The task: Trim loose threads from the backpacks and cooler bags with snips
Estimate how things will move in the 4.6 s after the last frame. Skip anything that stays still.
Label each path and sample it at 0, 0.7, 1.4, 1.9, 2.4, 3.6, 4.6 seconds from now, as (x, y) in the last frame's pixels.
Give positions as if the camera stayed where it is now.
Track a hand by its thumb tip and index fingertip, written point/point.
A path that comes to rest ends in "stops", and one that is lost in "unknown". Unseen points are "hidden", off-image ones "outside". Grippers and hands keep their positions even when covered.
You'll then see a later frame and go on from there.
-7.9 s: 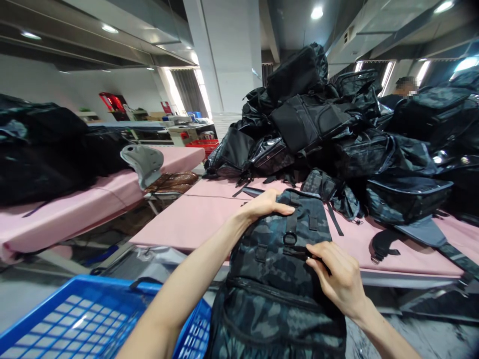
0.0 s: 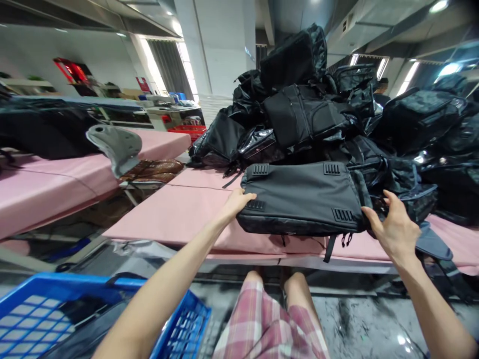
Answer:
black camouflage cooler backpack: (303, 199) (298, 197) (301, 201) (302, 201) (302, 204) (301, 205) (304, 211)
small black thread snips: (382, 204) hidden hidden hidden hidden hidden (295, 261)
right hand: (364, 208)/(382, 194) (309, 205)/(299, 206) (295, 219)/(299, 220) (302, 217)/(296, 215) (297, 226)/(300, 226) (297, 224)/(295, 225) (296, 241)/(294, 246)

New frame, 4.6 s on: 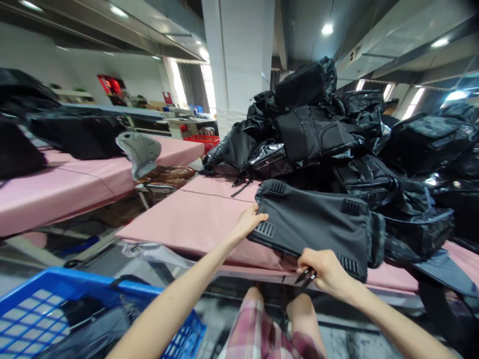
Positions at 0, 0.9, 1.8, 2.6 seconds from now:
black camouflage cooler backpack: (314, 225) (298, 258) (299, 276) (291, 276)
small black thread snips: (305, 276) (347, 325) (272, 270) (276, 266)
right hand: (306, 256)/(303, 260) (342, 307)/(337, 298) (284, 267)/(283, 264) (279, 268)/(278, 266)

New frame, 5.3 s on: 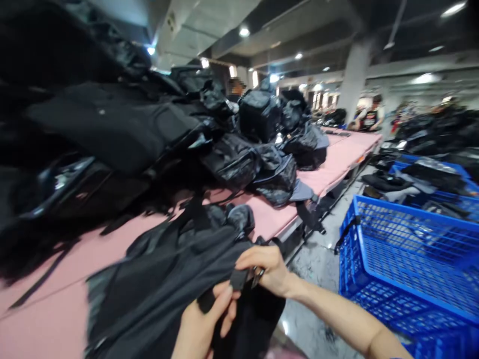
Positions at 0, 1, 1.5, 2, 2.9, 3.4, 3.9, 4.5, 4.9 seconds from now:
black camouflage cooler backpack: (183, 289) (182, 300) (191, 281) (197, 266) (177, 325) (181, 325) (182, 325) (186, 321) (181, 320)
small black thread snips: (256, 275) (258, 266) (262, 268) (265, 270) (252, 269) (256, 269) (253, 272) (269, 260) (239, 276)
right hand: (244, 268)/(236, 274) (260, 269)/(258, 270) unknown

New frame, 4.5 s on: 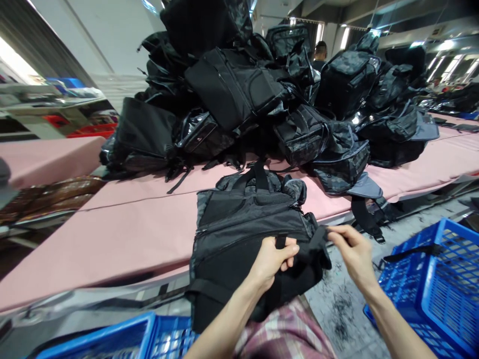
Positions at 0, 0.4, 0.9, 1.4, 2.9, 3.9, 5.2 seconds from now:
small black thread snips: (326, 239) (297, 238) (291, 237) (288, 237) (302, 243) (317, 242) (323, 234)
left hand: (300, 246)/(298, 252) (294, 249)/(292, 242) (278, 237)/(280, 242) (275, 242)/(282, 237) (281, 250)/(291, 251) (288, 245)/(287, 249) (205, 262)/(196, 250)
right hand: (328, 234)/(325, 231) (285, 241)/(286, 247) (298, 241)/(295, 234) (296, 241)/(292, 235) (292, 247)/(291, 238) (308, 250)/(310, 236) (314, 232)/(318, 228)

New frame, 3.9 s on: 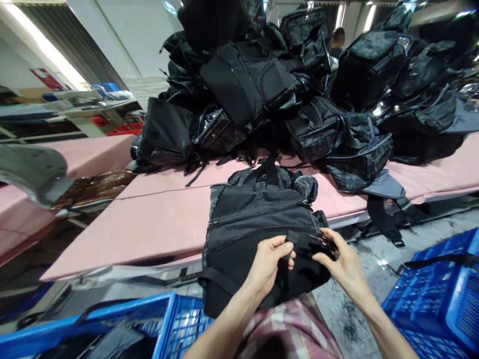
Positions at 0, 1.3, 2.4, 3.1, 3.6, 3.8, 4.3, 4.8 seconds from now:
black camouflage cooler backpack: (263, 235) (267, 239) (267, 174) (267, 176) (264, 177) (263, 176) stops
small black thread snips: (326, 242) (334, 234) (311, 194) (354, 199) (329, 191) (330, 192) (322, 189) (307, 197)
left hand: (295, 244)/(294, 248) (216, 253)/(209, 241) (291, 173)/(292, 165) (297, 168)/(277, 175) (297, 169)/(279, 176) (297, 169)/(278, 176) (297, 169)/(279, 176) (291, 175)/(285, 179)
right hand: (316, 250)/(320, 236) (324, 232)/(329, 227) (308, 180)/(306, 177) (351, 202)/(352, 192) (335, 193)/(333, 191) (336, 193)/(334, 192) (331, 193)/(330, 190) (318, 199)/(317, 199)

